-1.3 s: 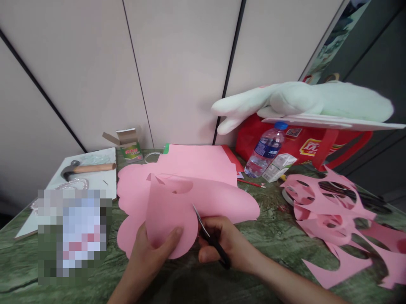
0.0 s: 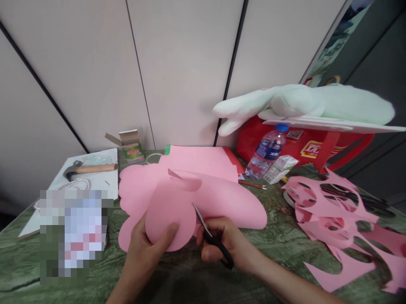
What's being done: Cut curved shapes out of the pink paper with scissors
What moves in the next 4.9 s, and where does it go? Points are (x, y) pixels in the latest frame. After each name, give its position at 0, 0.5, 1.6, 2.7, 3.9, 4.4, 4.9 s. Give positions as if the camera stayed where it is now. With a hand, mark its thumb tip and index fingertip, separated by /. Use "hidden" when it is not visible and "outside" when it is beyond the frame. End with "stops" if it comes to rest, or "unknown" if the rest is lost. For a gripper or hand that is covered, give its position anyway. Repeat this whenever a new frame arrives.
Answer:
partly cut pink paper sheet: (192, 204) (193, 206) (197, 202) (197, 201) (197, 200) (199, 200) (200, 202)
left hand: (176, 218)/(169, 217) (189, 224)/(177, 227) (191, 228)/(179, 229) (184, 227)/(175, 219) (182, 223)/(173, 213) (182, 222)/(172, 216) (192, 228)/(180, 219)
right hand: (196, 260)/(200, 250) (197, 263)/(200, 248) (200, 274)/(206, 248) (197, 270)/(203, 248) (197, 260)/(205, 249) (198, 255)/(203, 248) (199, 265)/(204, 245)

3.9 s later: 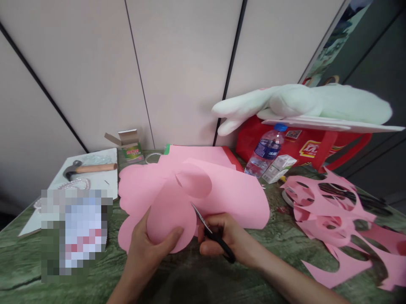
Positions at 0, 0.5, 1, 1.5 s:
partly cut pink paper sheet: (195, 199) (198, 199) (199, 201) (204, 201)
left hand: (181, 222)/(172, 212) (181, 221)/(171, 215) (190, 226)/(179, 218) (188, 225)/(177, 212)

